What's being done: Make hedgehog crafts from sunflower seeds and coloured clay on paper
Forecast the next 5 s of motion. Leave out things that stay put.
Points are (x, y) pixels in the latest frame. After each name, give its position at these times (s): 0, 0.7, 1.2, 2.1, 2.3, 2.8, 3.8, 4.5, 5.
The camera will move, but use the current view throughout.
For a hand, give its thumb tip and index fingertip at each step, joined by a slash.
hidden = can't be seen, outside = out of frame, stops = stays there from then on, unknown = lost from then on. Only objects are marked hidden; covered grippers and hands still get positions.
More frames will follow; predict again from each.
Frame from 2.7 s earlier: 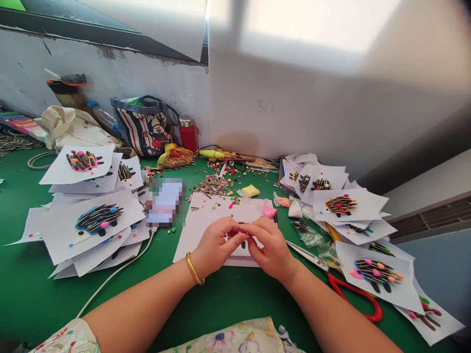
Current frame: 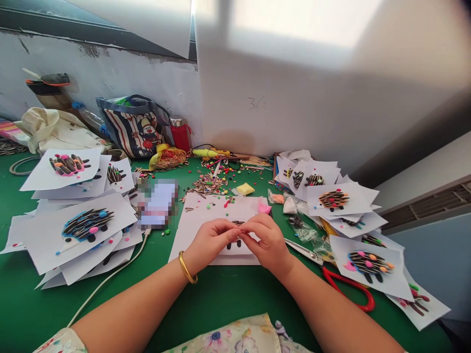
small pink clay piece: (239, 227) (238, 227) (238, 227) (238, 225) (238, 228) (236, 227) (232, 224) (229, 222) (233, 226)
right hand: (242, 233)/(237, 231) (240, 234)/(235, 229) (240, 233)/(235, 229) (244, 230)/(239, 226) (242, 233)/(237, 228) (239, 237)/(235, 233) (239, 239)/(229, 224) (237, 244)/(228, 223) (239, 240)/(229, 220)

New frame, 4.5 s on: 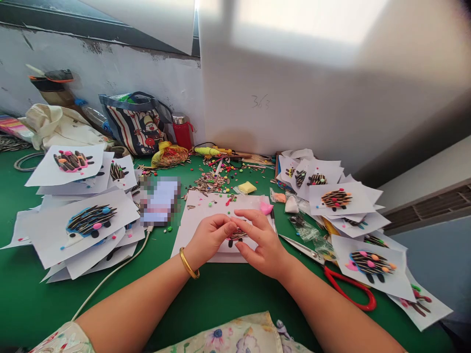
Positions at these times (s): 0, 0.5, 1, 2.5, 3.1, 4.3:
right hand: (239, 241)/(231, 220) (241, 237)/(232, 218) (241, 238)/(231, 217) (246, 233)/(235, 217) stops

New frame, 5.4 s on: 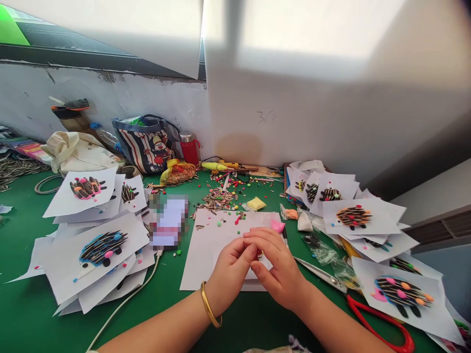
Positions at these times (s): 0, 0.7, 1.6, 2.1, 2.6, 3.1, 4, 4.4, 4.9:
left hand: (257, 244)/(264, 248) (256, 261)/(263, 260) (256, 258)/(261, 265) (257, 258)/(260, 265) (256, 256)/(259, 265) (257, 256)/(260, 263) (257, 255)/(261, 264) (258, 257)/(260, 258) (253, 250)/(257, 266)
right hand: (252, 263)/(244, 243) (256, 276)/(245, 254) (259, 264)/(252, 260) (259, 263)/(252, 258) (261, 262)/(253, 257) (259, 261)/(252, 256) (256, 261)/(252, 252) (255, 261)/(251, 251) (259, 258)/(254, 253)

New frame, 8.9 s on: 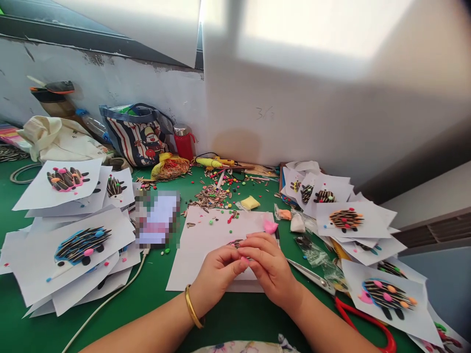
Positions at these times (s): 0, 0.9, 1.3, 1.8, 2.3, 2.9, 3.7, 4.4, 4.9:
left hand: (249, 260)/(248, 266) (246, 257)/(247, 260) (245, 258)/(249, 254) (242, 254)/(245, 255) (243, 252)/(243, 257) (244, 254)/(245, 258) (245, 256)/(246, 263) stops

